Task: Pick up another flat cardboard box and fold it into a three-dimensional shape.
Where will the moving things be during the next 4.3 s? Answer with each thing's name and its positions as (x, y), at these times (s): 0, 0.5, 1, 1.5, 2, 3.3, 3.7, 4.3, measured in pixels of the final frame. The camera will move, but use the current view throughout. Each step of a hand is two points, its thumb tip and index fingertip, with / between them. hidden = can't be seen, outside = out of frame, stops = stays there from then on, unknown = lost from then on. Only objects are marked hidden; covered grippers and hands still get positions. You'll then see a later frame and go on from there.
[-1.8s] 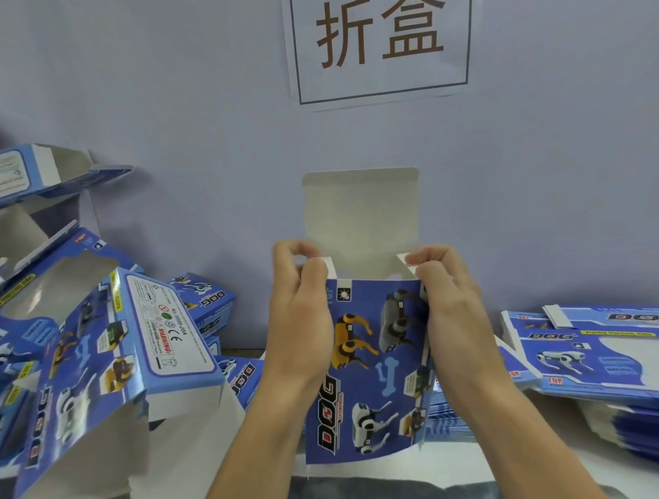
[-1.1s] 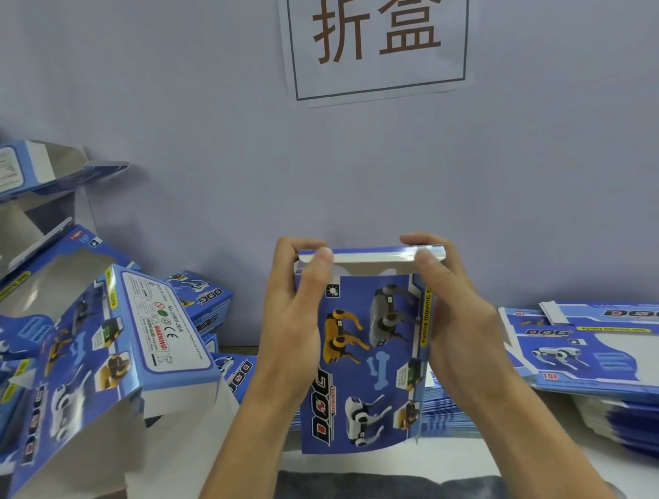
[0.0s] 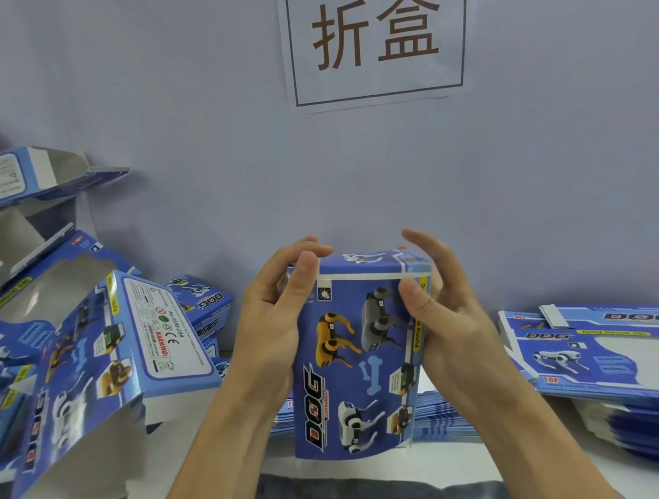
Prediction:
blue robot dog cardboard box: (358, 358) (354, 358) (332, 315) (301, 252) (386, 347) (383, 413) (380, 411) (403, 374)
left hand: (318, 250)/(328, 251) (349, 292)/(335, 273) (274, 231)/(247, 207) (217, 254)/(227, 270) (327, 261)/(311, 250) (331, 312)/(331, 286) (306, 311)/(320, 325) (315, 271)/(336, 278)
right hand: (398, 275)/(394, 240) (399, 278)/(391, 277) (402, 240)/(411, 218) (326, 298)/(320, 309) (405, 314)/(410, 265) (401, 303)/(396, 292) (416, 310)/(399, 324) (433, 285)/(395, 289)

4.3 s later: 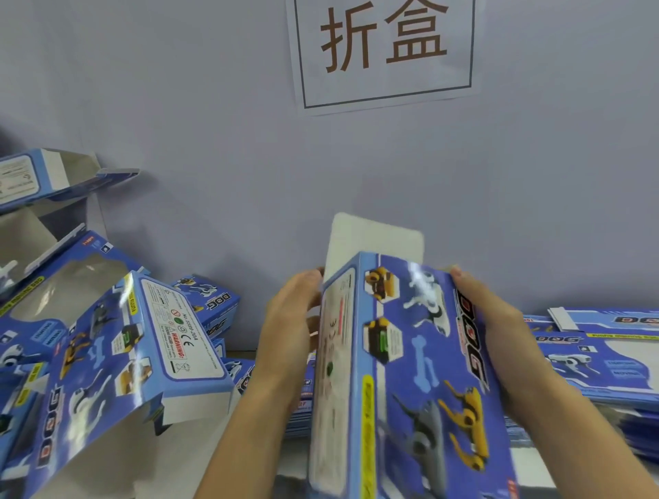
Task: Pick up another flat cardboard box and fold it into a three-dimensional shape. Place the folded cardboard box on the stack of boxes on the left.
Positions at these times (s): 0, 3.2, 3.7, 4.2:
blue robot dog cardboard box: (125, 365) hidden hidden (180, 316)

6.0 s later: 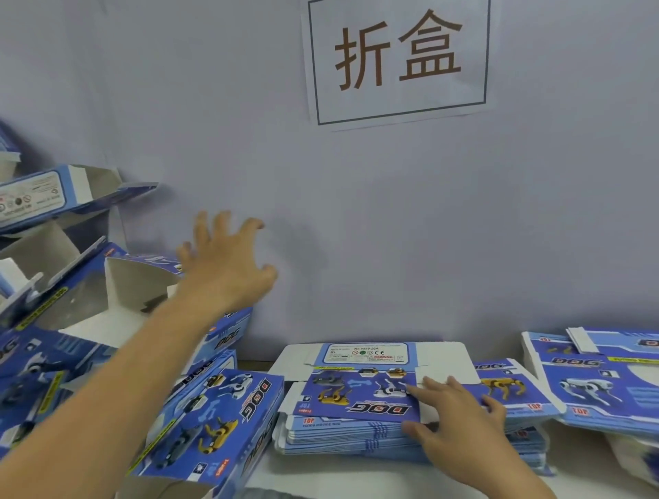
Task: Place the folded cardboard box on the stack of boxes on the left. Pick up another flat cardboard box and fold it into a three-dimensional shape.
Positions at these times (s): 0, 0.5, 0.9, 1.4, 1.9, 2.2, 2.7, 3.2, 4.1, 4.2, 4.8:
blue robot dog cardboard box: (362, 383) (386, 361) (340, 266) (338, 283) (372, 321) (361, 335) (382, 351) (386, 352) (370, 337) (352, 327) (387, 322)
left hand: (267, 264)/(261, 219) (307, 317)/(313, 299) (374, 290)/(322, 265) (324, 314)/(322, 296) (382, 315)/(306, 235) (388, 320)/(321, 233) (417, 325)/(361, 281) (425, 338)/(355, 286) (376, 289)/(323, 263) (357, 279)/(311, 258) (367, 272)/(346, 249)
right hand: (396, 408)/(402, 370) (446, 346)/(435, 348) (434, 301)/(413, 323) (420, 314)/(426, 283) (438, 314)/(430, 293) (395, 331)/(397, 291) (420, 298)/(414, 223) (432, 266)/(437, 216) (393, 294)/(420, 219) (348, 337)/(390, 236) (406, 330)/(403, 260)

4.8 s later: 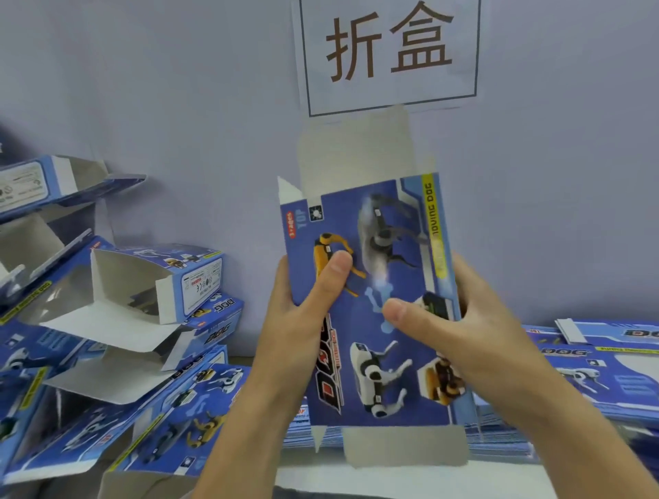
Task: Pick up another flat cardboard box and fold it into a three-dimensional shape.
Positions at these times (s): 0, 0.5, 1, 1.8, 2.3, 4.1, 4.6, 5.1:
blue robot dog cardboard box: (376, 307) (385, 332) (361, 348) (382, 368) (373, 382) hidden (350, 428) (361, 448)
left hand: (356, 256)/(336, 236) (374, 278)/(352, 263) (343, 263)/(311, 226) (382, 281)/(358, 277) (345, 276)/(347, 249) unknown
right hand: (395, 313)/(393, 246) (420, 294)/(406, 266) (389, 310)/(399, 259) (413, 276)/(411, 253) (438, 285)/(432, 255) unknown

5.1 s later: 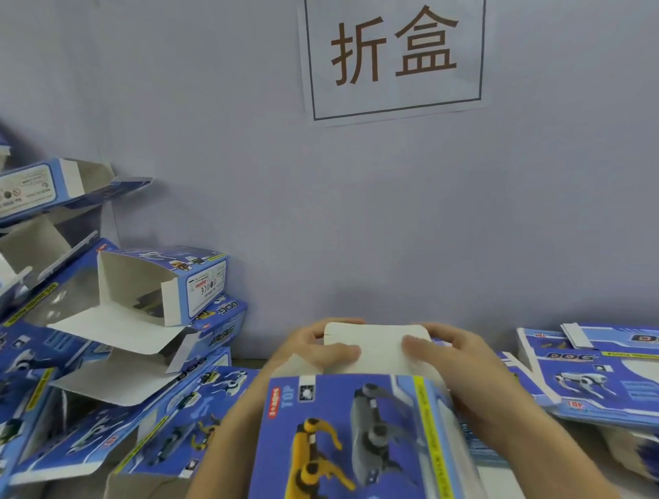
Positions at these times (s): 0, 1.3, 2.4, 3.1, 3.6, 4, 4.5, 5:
blue robot dog cardboard box: (366, 453) (368, 417) (384, 361) (386, 392) (371, 380) (369, 381) (369, 380) (378, 383)
left hand: (363, 354)/(362, 327) (280, 297)/(290, 291) (355, 239)/(358, 264) (332, 275)/(339, 267) (339, 266)/(339, 266) (333, 253)/(342, 267) (324, 264)/(349, 274) (347, 258)/(375, 277)
right hand: (403, 344)/(391, 339) (388, 342)/(387, 278) (433, 270)/(421, 263) (432, 297)/(415, 264) (411, 285)/(400, 281) (397, 268)/(411, 276) (404, 292)/(413, 290) (432, 295)/(427, 296)

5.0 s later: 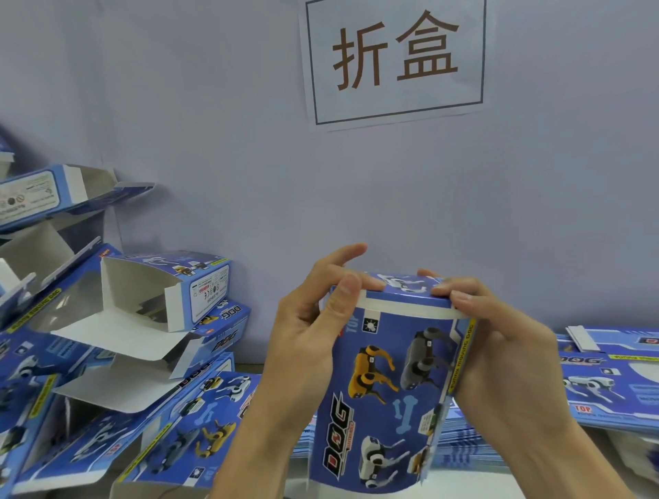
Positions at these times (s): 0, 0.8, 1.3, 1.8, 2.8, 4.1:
blue robot dog cardboard box: (386, 389) (386, 386) (383, 387) (386, 385) (311, 285) (399, 417)
left hand: (353, 263)/(382, 282) (385, 309)/(373, 285) (377, 306)/(370, 297) (378, 301)/(369, 293) (237, 292)/(245, 309) (357, 330)/(360, 327)
right hand: (439, 299)/(434, 301) (433, 308)/(423, 292) (432, 311)/(423, 301) (438, 301)/(418, 291) (348, 308)/(351, 333) (400, 353)/(406, 310)

